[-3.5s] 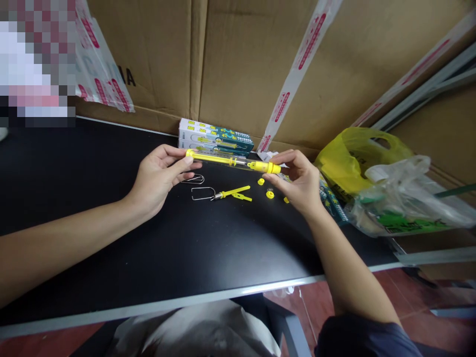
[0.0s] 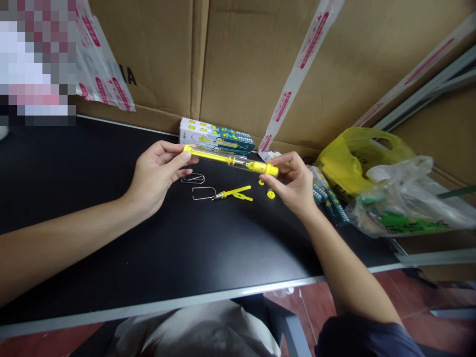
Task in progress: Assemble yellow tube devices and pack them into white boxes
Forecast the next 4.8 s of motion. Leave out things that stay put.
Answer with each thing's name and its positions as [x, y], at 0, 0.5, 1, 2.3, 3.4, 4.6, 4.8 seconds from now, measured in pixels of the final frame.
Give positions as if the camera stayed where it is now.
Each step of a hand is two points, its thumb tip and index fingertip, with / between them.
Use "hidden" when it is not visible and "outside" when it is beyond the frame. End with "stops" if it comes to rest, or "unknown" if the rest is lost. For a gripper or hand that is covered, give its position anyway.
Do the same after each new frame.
right hand: [260, 177]/[269, 166] [258, 181]/[266, 168] [259, 181]/[268, 166] [258, 180]/[267, 171] [258, 181]/[264, 169] [253, 183]/[263, 175] [257, 180]/[265, 170]

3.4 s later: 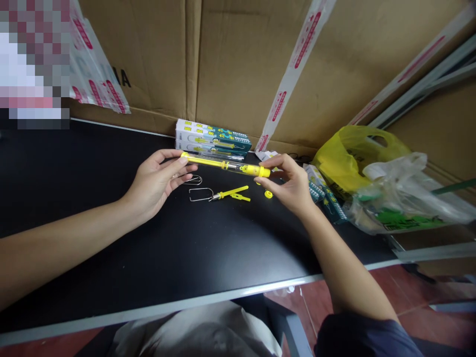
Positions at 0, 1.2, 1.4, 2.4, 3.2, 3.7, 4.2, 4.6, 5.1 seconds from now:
yellow and clear tube spring scale: [225, 165] [221, 162] [224, 162] [220, 170] [222, 170] [221, 171] [225, 168] [225, 181] [222, 201]
left hand: [187, 158]/[183, 154] [185, 152]/[176, 151] [187, 154]/[178, 155] [185, 164]/[182, 162] [190, 165]/[185, 163] [190, 165]/[185, 163] [194, 163]/[186, 163] [211, 192]/[213, 183] [225, 211]/[223, 209]
right hand: [254, 181]/[261, 169] [249, 183]/[259, 174] [253, 180]/[262, 170] [245, 185]/[251, 178] [247, 184]/[251, 175] [246, 185]/[250, 178] [252, 179]/[257, 172] [259, 175]/[256, 166] [262, 170]/[252, 169]

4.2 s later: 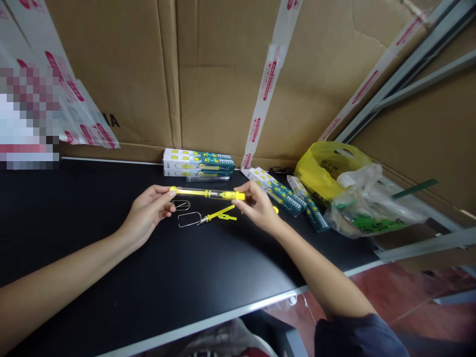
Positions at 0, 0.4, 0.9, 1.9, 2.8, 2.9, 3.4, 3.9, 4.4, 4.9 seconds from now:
yellow and clear tube spring scale: [207, 193] [207, 206] [205, 227] [204, 237] [203, 237] [203, 236] [202, 234] [201, 238] [199, 237] [195, 237]
left hand: [179, 192]/[172, 191] [196, 217]/[198, 208] [207, 236]/[207, 233] [211, 233]/[217, 233] [211, 236]/[214, 236] [210, 235]/[214, 235] [210, 229]/[215, 234] [208, 233]/[214, 240] [206, 227]/[218, 235] [199, 228]/[217, 240]
right hand: [232, 202]/[236, 194] [236, 199]/[235, 189] [238, 196]/[232, 193] [230, 203]/[222, 201] [231, 203]/[222, 202] [231, 203]/[222, 203] [232, 199]/[220, 197] [228, 203]/[233, 211] [227, 204]/[230, 210] [232, 218]/[227, 206]

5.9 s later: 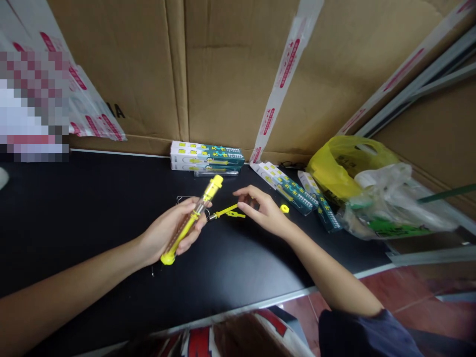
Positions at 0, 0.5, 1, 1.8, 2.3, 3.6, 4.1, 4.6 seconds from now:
yellow and clear tube spring scale: [193, 218] [180, 207] [181, 214] [183, 227] [180, 238] stops
metal wire handle loop: [184, 199] hidden hidden [211, 200] [201, 209] [199, 187] stops
left hand: [199, 204]/[206, 208] [188, 189]/[195, 191] [192, 195]/[196, 194] [203, 205]/[199, 200] [204, 204]/[198, 210] [194, 196]/[193, 212] [196, 195]/[195, 219] [195, 194]/[179, 232]
right hand: [237, 204]/[233, 196] [194, 200]/[193, 196] [192, 196]/[188, 194] [209, 191]/[209, 192] [208, 198]/[208, 200] [193, 201]/[202, 205] [194, 199]/[204, 202] [192, 203]/[206, 202]

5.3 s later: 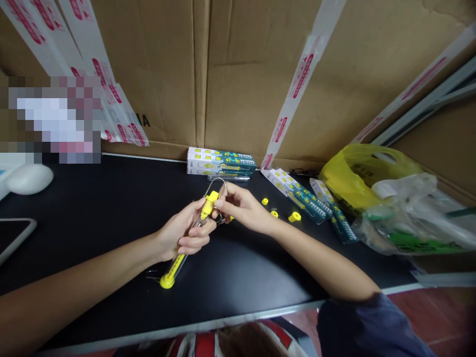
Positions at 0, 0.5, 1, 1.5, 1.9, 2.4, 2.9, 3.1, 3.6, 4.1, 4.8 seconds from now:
yellow and clear tube spring scale: [191, 238] [197, 239] [196, 239] [198, 233] [203, 230] [197, 242] [196, 242] [196, 242] [195, 240] [204, 232] [210, 215]
metal wire handle loop: [217, 187] [229, 195] [230, 198] [232, 202] [236, 206] [236, 205] [239, 207] [238, 207] [227, 195] [238, 194] [222, 195]
left hand: [211, 199]/[206, 224] [221, 215]/[218, 221] [224, 218]/[218, 225] [224, 222]/[215, 227] [224, 224]/[217, 229] [229, 226]/[220, 232] [229, 229]/[221, 234] [227, 231]/[219, 236] [219, 210]/[218, 226] [215, 211]/[223, 226] [220, 206]/[216, 210]
right hand: [213, 206]/[223, 205] [228, 202]/[216, 202] [221, 212]/[219, 205] [220, 218]/[221, 209] [222, 222]/[221, 211] [223, 226]/[223, 214] [227, 228]/[226, 217] [226, 229]/[225, 219] [225, 210]/[222, 209] [230, 209]/[221, 198] [220, 189]/[212, 188]

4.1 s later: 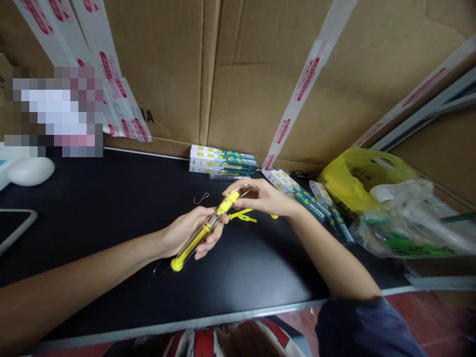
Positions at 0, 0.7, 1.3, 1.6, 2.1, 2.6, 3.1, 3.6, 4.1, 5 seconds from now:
yellow and clear tube spring scale: [206, 229] [212, 212] [246, 186] [250, 184] [242, 201] [242, 192] [258, 182] [273, 175] [262, 181] [217, 209]
metal wire handle loop: [241, 192] [225, 193] [254, 172] [259, 171] [244, 185] [248, 180] [264, 168] [281, 163] [269, 167] [226, 201]
left hand: [217, 209]/[225, 224] [223, 204]/[218, 208] [232, 228]/[230, 223] [230, 221]/[231, 225] [238, 235]/[236, 242] [228, 227]/[219, 218] [232, 233]/[226, 226] [231, 240]/[214, 258] [231, 240]/[215, 258] [220, 215]/[222, 191]
right hand: [233, 207]/[224, 196] [224, 187]/[215, 186] [259, 155]/[247, 153] [263, 153]/[251, 151] [251, 161]/[238, 163] [249, 164]/[239, 169] [269, 149]/[260, 157] [284, 140]/[278, 155] [276, 143]/[268, 159] [239, 174]/[223, 174]

